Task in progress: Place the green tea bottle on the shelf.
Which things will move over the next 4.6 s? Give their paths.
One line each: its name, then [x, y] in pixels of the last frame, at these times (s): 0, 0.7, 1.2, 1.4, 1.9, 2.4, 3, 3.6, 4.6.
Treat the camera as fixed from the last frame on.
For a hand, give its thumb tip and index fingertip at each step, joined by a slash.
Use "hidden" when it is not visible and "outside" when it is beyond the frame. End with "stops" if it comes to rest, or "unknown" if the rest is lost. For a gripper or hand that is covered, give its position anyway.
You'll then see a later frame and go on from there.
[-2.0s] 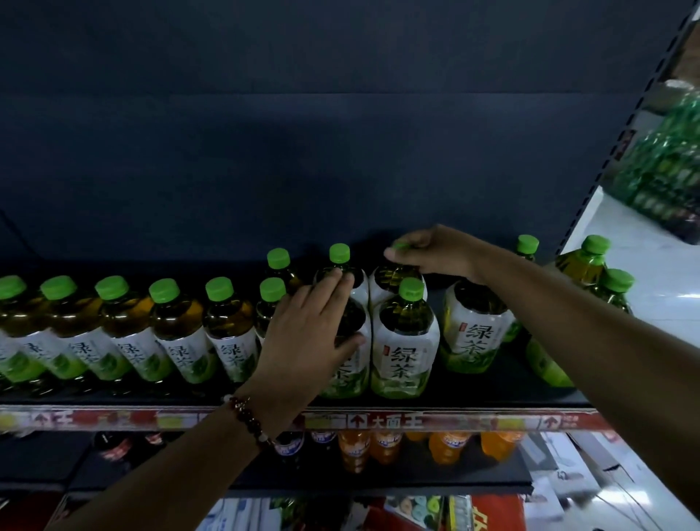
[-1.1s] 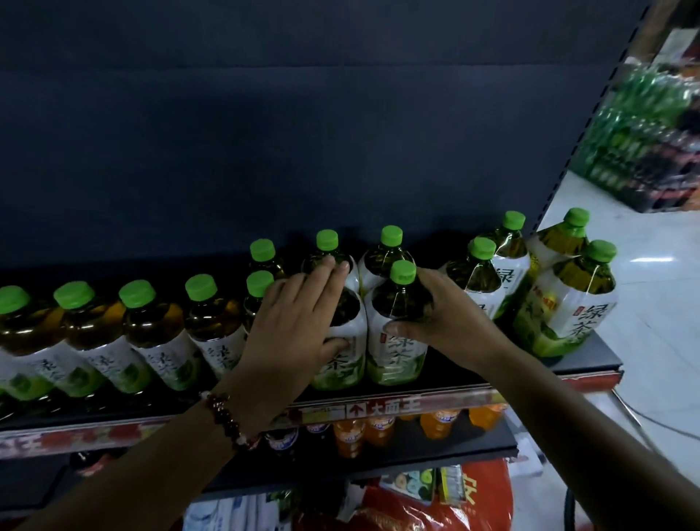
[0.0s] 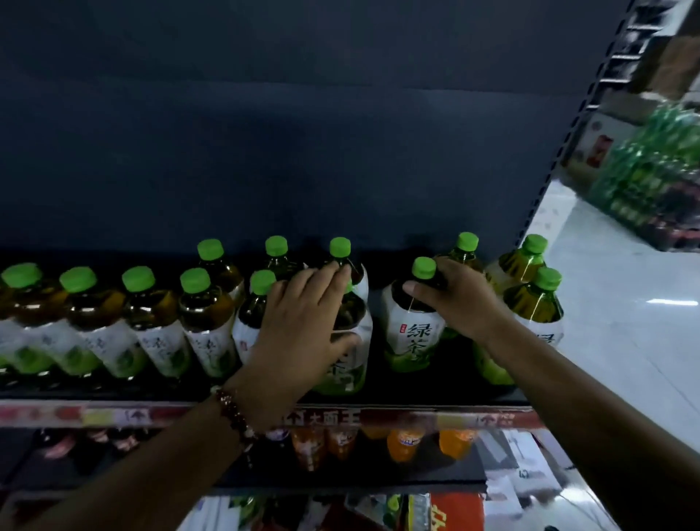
large green tea bottle: [415, 321] [417, 329] [407, 344] [404, 346] [407, 345] [406, 341] [406, 341] [406, 341] [400, 343]
large green tea bottle: [464, 257] [464, 257] [464, 257] [464, 257] [464, 257] [455, 283] [418, 277] [393, 280] [396, 271]
right hand: [406, 283]/[418, 283] [406, 288]/[417, 284] [403, 302]/[414, 294] [400, 301]/[411, 294] [400, 302]/[409, 297] [430, 227]/[433, 223] [409, 252]/[420, 244] [384, 252]/[392, 247] [396, 326]/[401, 289]

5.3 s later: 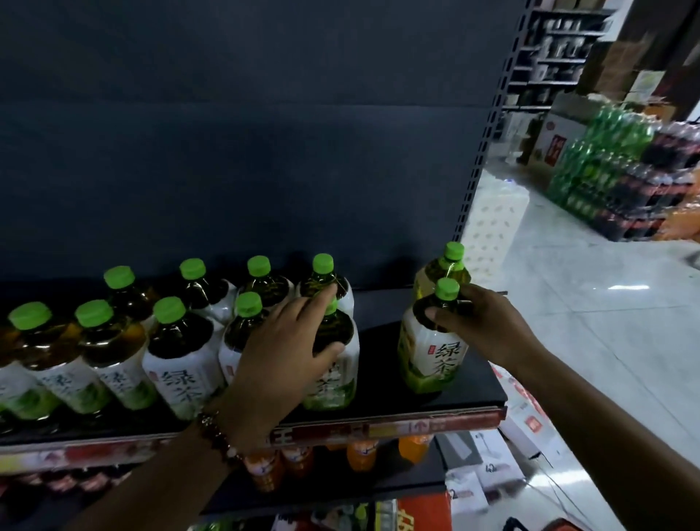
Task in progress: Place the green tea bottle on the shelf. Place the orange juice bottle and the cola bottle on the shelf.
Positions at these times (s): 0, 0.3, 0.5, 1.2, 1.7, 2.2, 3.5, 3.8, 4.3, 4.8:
large green tea bottle: [434, 342] [399, 351] [388, 351] stops
large green tea bottle: [441, 278] [441, 278] [441, 278] [440, 299] [385, 288] [369, 288] [372, 293] hidden hidden hidden
orange drink bottle: [362, 455] [362, 455] [362, 455] [362, 455] [362, 455] [362, 455] [362, 455] [362, 455] [362, 430] [383, 436]
orange drink bottle: [413, 448] [413, 448] [413, 448] [413, 448] [413, 448] [413, 448] [413, 448] [413, 448] [418, 430] [421, 440]
left hand: [344, 333]/[332, 271] [345, 334]/[333, 269] [344, 333]/[329, 269] [354, 344]/[325, 277] [353, 347]/[325, 282] [351, 349]/[325, 281] outside/[363, 491] [364, 513]/[353, 468] [376, 469]/[357, 450] [392, 472]/[380, 455]
right hand: [427, 311]/[435, 298] [385, 321]/[402, 310] [372, 322]/[394, 314] [437, 267]/[445, 260] [383, 276]/[389, 266] [367, 278]/[375, 268] outside/[407, 460] outside/[419, 477] [401, 456]/[432, 431] [399, 461]/[430, 437]

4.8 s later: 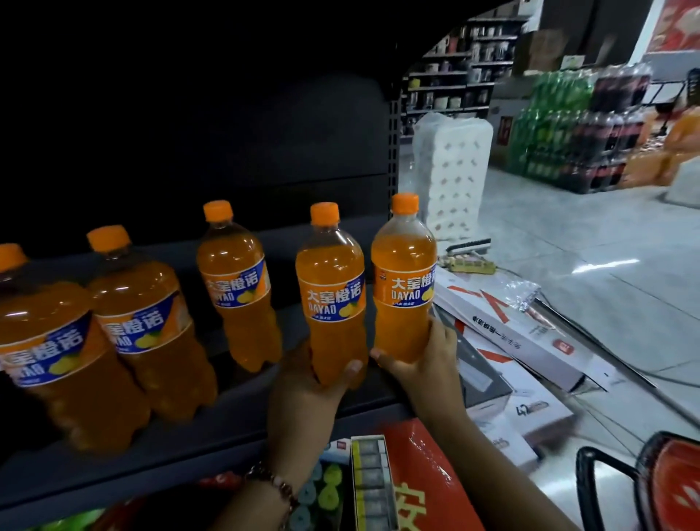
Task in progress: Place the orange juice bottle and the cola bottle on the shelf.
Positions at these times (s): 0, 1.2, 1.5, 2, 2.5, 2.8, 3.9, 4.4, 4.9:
orange drink bottle: [55, 356] [55, 356] [55, 356] [55, 356] [55, 356] [55, 356] [35, 355] [91, 345] [135, 341]
orange drink bottle: [148, 328] [148, 328] [148, 328] [148, 335] [163, 332] [186, 324] [216, 329] stops
orange drink bottle: [237, 288] [237, 288] [224, 291] [249, 314] [265, 316] [264, 318] [285, 306] stops
left hand: [359, 361]/[334, 340] [166, 317]/[100, 229] [183, 292]/[85, 206] [188, 300]/[106, 203] [203, 338]/[100, 264] [222, 375]/[184, 346] [82, 407]/[4, 352] [121, 418]/[88, 388] [158, 417]/[129, 384]
right hand: [372, 352]/[423, 309] [205, 269]/[240, 202] [187, 229]/[227, 242] [215, 248]/[247, 235] [222, 248]/[258, 228] [224, 268]/[236, 200] [85, 292]/[94, 204] outside/[11, 266] [43, 284]/[38, 214]

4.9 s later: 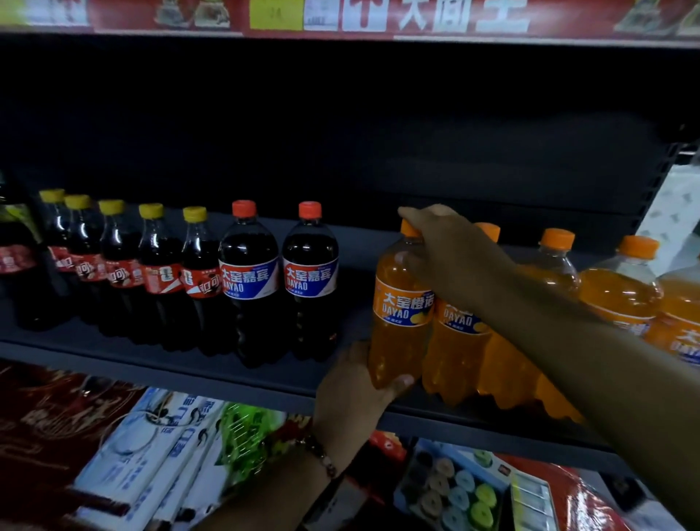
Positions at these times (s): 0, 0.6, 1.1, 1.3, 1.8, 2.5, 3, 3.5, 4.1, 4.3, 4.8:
red-capped cola bottle with blue label: [250, 281] [250, 281] [256, 282] [253, 282] [254, 282] [285, 289] stops
red-capped cola bottle with blue label: [311, 279] [311, 279] [313, 279] [311, 280] [328, 288] [339, 294] stops
left hand: [412, 373]/[381, 338] [352, 357]/[328, 319] [270, 271]/[262, 193] [260, 283]/[255, 189] [260, 279]/[261, 189] [295, 287]/[286, 191] [269, 264]/[263, 214] unknown
right hand: [396, 248]/[399, 197] [399, 254]/[404, 197] [300, 246]/[295, 183] [281, 232]/[289, 185] [309, 224]/[319, 200] [320, 229]/[329, 196] [303, 234]/[311, 189] outside/[125, 32] [91, 213]/[166, 175] [145, 227]/[185, 184] [169, 229]/[195, 229]

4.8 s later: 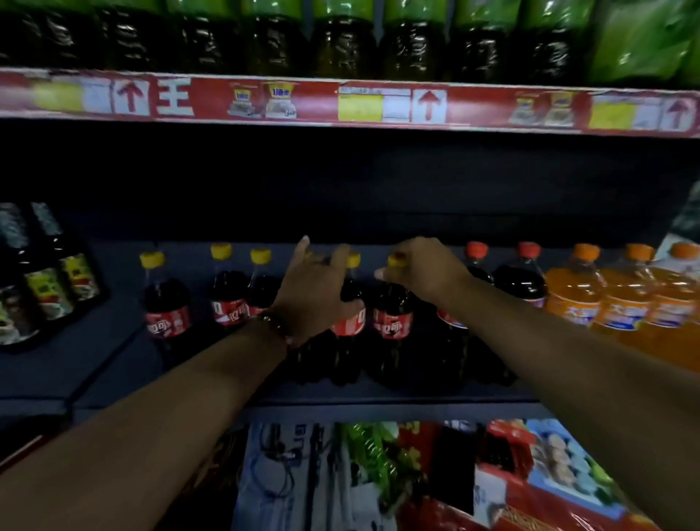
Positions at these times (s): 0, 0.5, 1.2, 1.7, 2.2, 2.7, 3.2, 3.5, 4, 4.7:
yellow-capped cola bottle: [349, 319] [349, 319] [368, 321] [371, 320] [375, 319] [376, 319] [384, 319] [368, 317] stops
yellow-capped cola bottle: [303, 315] [303, 315] [303, 315] [303, 315] [303, 315] [303, 315] [303, 315] [303, 315] [305, 318] [344, 319]
yellow-capped cola bottle: [261, 304] [261, 304] [261, 304] [261, 304] [261, 304] [261, 304] [261, 304] [261, 304] [261, 304] [279, 316]
left hand: [366, 302]/[348, 245] [366, 304]/[342, 236] [397, 324]/[350, 255] [377, 357]/[351, 319] [382, 366]/[355, 334] [382, 362]/[352, 329] [387, 364]/[359, 328] [372, 373]/[357, 327] [281, 366]/[251, 316] [289, 353]/[266, 326]
right hand: [378, 274]/[391, 270] [400, 275]/[411, 273] [359, 275]/[368, 235] [376, 277]/[365, 261] [375, 272]/[363, 260] [374, 274]/[365, 250] [425, 288]/[412, 246] [394, 286]/[388, 235] [286, 281]/[288, 245] [334, 279]/[334, 242]

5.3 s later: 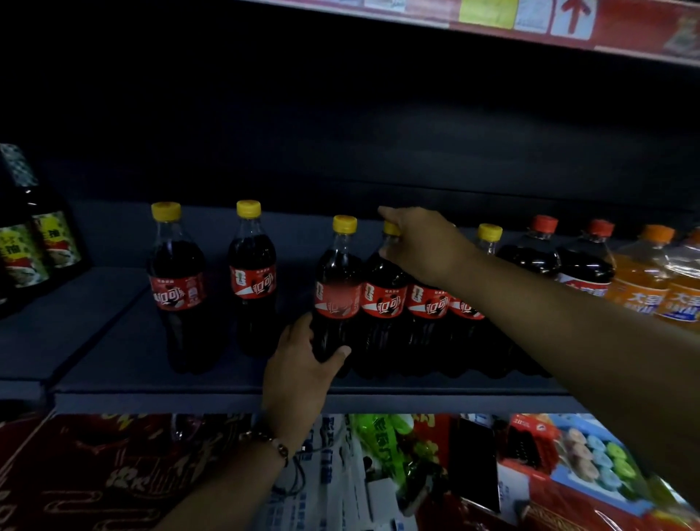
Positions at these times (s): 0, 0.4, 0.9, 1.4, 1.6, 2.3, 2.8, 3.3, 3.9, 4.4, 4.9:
yellow-capped cola bottle: [253, 281] [253, 281] [253, 281] [250, 282] [254, 285] [265, 297] [283, 300] [284, 296] [284, 296] [280, 293] [280, 290]
yellow-capped cola bottle: [177, 290] [177, 290] [183, 287] [189, 289] [193, 287] [204, 290] [229, 295] [237, 292] [240, 288] [250, 288] [247, 286]
left hand: [348, 345]/[316, 308] [347, 345]/[314, 307] [214, 338]/[191, 288] [198, 336]/[145, 288] [193, 336]/[157, 293] [201, 341]/[178, 308] [224, 345]/[209, 309] [269, 341]/[196, 277] [297, 341]/[231, 273] [249, 357]/[229, 309] [260, 340]/[193, 278]
right hand: [385, 247]/[382, 202] [386, 249]/[383, 201] [310, 265]/[302, 210] [234, 228]/[227, 194] [233, 230]/[241, 216] [251, 238]/[270, 241] [271, 241]/[273, 229] [352, 245]/[349, 176] [282, 286]/[271, 187] [281, 276]/[270, 217] [282, 274]/[269, 188]

